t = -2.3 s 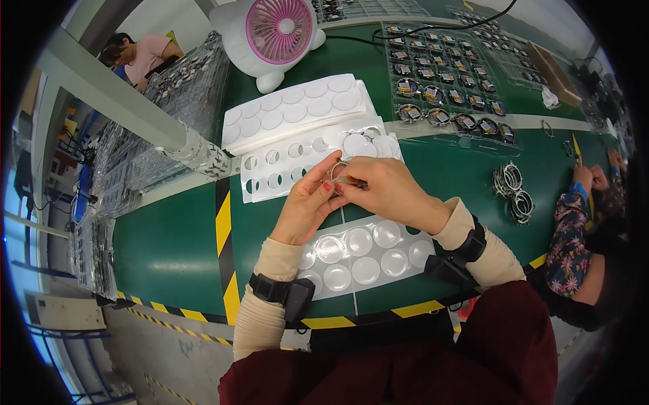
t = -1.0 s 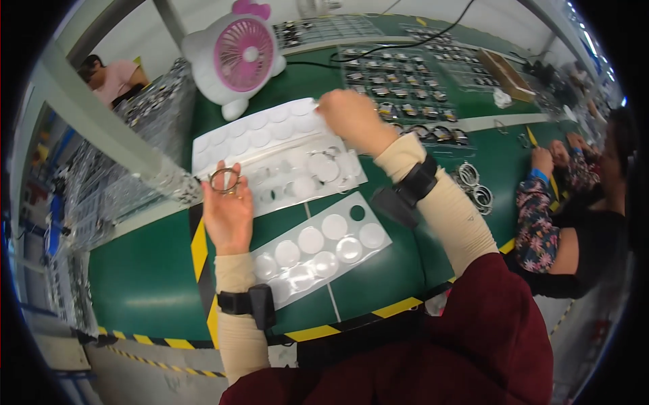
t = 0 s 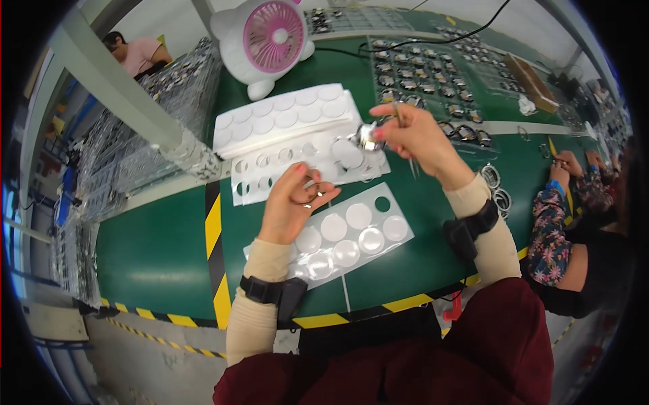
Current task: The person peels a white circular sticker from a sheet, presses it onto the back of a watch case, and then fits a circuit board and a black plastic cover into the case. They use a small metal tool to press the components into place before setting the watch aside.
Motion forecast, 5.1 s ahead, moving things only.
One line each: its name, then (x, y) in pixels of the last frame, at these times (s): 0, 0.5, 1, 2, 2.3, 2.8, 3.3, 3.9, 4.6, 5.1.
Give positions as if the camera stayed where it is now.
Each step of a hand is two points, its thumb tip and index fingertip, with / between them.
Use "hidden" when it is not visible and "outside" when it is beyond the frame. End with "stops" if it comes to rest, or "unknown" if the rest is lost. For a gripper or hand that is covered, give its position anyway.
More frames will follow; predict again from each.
silver metal watch case ring: (305, 193) (321, 203) (323, 201) (317, 203) (321, 207) (317, 176) (324, 175) (324, 171) (326, 175) (329, 179)
black round watch module with circuit board: (369, 137) (329, 167) (333, 166) (325, 162) (332, 162) (334, 154) (334, 163) (335, 167) (330, 171) (330, 175)
metal tweezers: (405, 137) (374, 163) (357, 166) (352, 166) (357, 165) (361, 166) (359, 186) (360, 188) (357, 197) (354, 207)
left hand: (300, 170)/(313, 165) (323, 176)/(331, 174) (324, 177)/(333, 174) (312, 173)/(327, 175) (312, 175)/(330, 178) (295, 165)/(321, 158) (296, 166)/(322, 150) (316, 182)/(317, 150) (319, 191)/(318, 152) (320, 196)/(320, 157)
right hand: (381, 129)/(377, 117) (349, 157)/(342, 155) (337, 172)/(340, 165) (336, 178)/(327, 160) (340, 171)/(327, 150) (339, 175)/(339, 156) (336, 185)/(342, 165) (339, 190)/(342, 169) (341, 192)/(342, 172) (349, 195)/(341, 175)

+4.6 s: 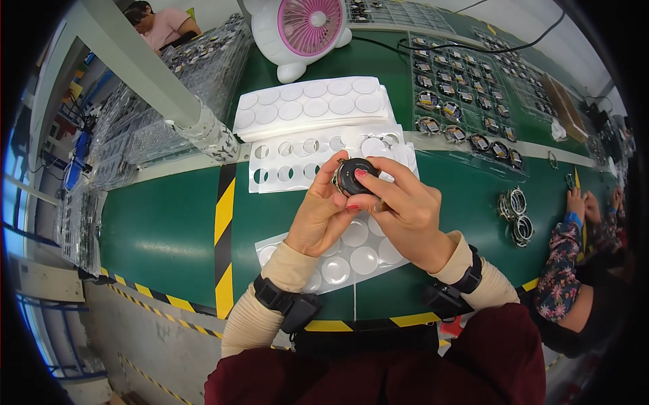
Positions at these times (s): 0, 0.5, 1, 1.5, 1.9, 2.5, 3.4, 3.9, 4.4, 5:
silver metal watch case ring: (349, 177) (352, 181) (350, 182) (353, 183) (356, 177) (355, 189) (352, 191) (350, 194) stops
black round watch module with circuit board: (357, 176) (357, 181) (354, 182) (354, 185) (355, 180) (357, 191) (353, 191) (350, 194) stops
metal tweezers: (379, 206) (374, 215) (385, 207) (396, 199) (401, 191) (384, 185) (381, 186) (374, 208) (378, 217) (380, 212)
left hand: (340, 195)/(343, 150) (341, 201)/(345, 155) (346, 204)/(340, 154) (347, 199)/(342, 166) (349, 190)/(354, 163) (330, 172)/(360, 163) (354, 186)/(358, 172) (360, 192)/(358, 178) (362, 198)/(361, 176) (361, 197)/(354, 180)
right hand: (363, 197)/(368, 176) (370, 201)/(366, 180) (359, 207)/(360, 182) (367, 191)/(370, 168) (369, 186)/(375, 171) (363, 190)/(354, 171) (371, 185)/(368, 173) (372, 193)/(369, 179) stops

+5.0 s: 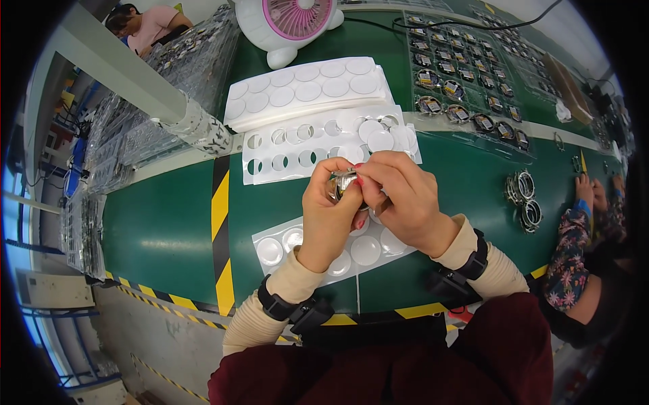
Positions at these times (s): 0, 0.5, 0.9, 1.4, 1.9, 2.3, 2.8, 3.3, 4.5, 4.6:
metal tweezers: (380, 200) (382, 194) (373, 176) (372, 189) (370, 194) (369, 194) (369, 191) (367, 190) (371, 187) (372, 187)
left hand: (359, 184)/(351, 167) (360, 182)/(350, 163) (355, 178)/(353, 163) (345, 173)/(349, 164) stops
right hand: (369, 177)/(367, 167) (370, 174)/(370, 165) (362, 183)/(365, 157) (362, 209)/(351, 160) (362, 202)/(351, 165) (363, 201)/(353, 165) (363, 204)/(352, 165) (359, 201)/(351, 162) (356, 205)/(348, 160) (356, 206)/(348, 160)

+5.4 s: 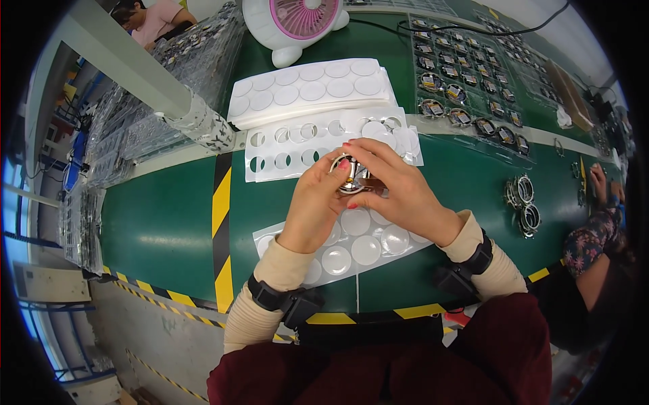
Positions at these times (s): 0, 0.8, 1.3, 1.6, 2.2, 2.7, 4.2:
silver metal watch case ring: (349, 174) (362, 173) (357, 158) (359, 167) (362, 169) (364, 166) (357, 168)
black round watch module with circuit board: (350, 174) (363, 174) (357, 158) (359, 168) (363, 170) (364, 167) (357, 169)
metal tweezers: (373, 184) (406, 162) (403, 158) (401, 169) (400, 170) (403, 167) (396, 165)
left hand: (346, 165)/(357, 156) (365, 177)/(362, 144) (353, 173)/(347, 144) (353, 175)/(354, 150) (362, 176)/(362, 146) (364, 176)/(361, 144) (348, 173)/(349, 145)
right hand: (359, 198)/(351, 155) (373, 169)/(365, 157) (373, 161)/(369, 152) (371, 161)/(364, 152) (372, 162)/(365, 155) (375, 164)/(373, 157) (370, 172)/(357, 160)

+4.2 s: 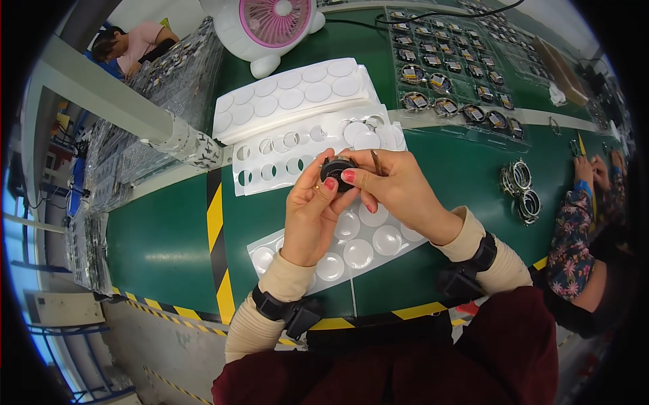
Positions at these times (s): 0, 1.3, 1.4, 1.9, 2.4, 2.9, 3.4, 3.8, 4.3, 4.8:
silver metal watch case ring: (339, 173) (328, 165) (332, 173) (338, 171) (344, 175) (387, 105) (433, 80) (445, 83) (459, 87) (433, 80)
black round watch module with circuit board: (339, 174) (328, 165) (332, 173) (338, 171) (344, 175) (387, 105) (433, 80) (445, 83) (459, 87) (433, 80)
metal tweezers: (377, 166) (370, 171) (371, 173) (373, 167) (376, 172) hidden hidden hidden (462, 80) (433, 71)
left hand: (329, 179)/(329, 150) (325, 170)/(324, 147) (331, 177)/(328, 152) (332, 177)/(325, 154) (333, 177)/(320, 153) (332, 175)/(317, 145) (338, 176)/(338, 156) (342, 176)/(343, 157) (346, 179)/(351, 162) unknown
right hand: (351, 176)/(338, 164) (363, 171)/(344, 148) (359, 173)/(344, 147) (353, 171)/(342, 149) (352, 182)/(330, 153) (402, 114)/(399, 92) (439, 73)/(441, 66) (420, 69)/(414, 62) (460, 91)/(460, 84) (434, 81)/(429, 76)

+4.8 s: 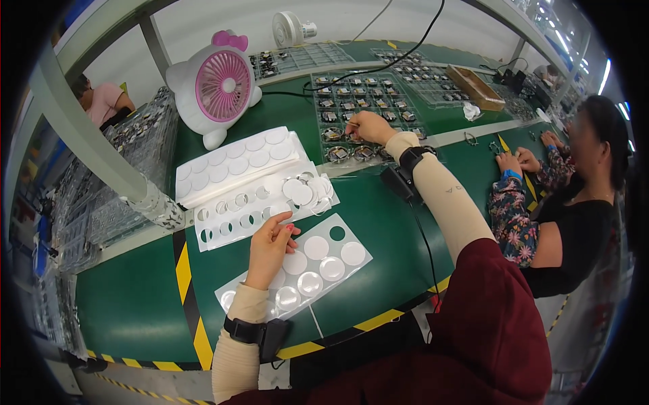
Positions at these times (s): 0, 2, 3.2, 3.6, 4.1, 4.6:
silver metal watch case ring: (354, 132) hidden hidden (377, 133) stops
black round watch module with circuit board: (354, 132) hidden hidden (377, 133) stops
black round watch module with circuit board: (396, 131) (396, 131) (396, 131) (395, 130) (333, 191) (298, 223)
metal tweezers: (353, 124) (358, 141) hidden hidden hidden (336, 213)
right hand: (354, 132)/(350, 128) (357, 154)/(362, 147) (347, 134)/(354, 132) (394, 135)/(396, 128) (339, 192)/(337, 179) (321, 215)/(313, 211)

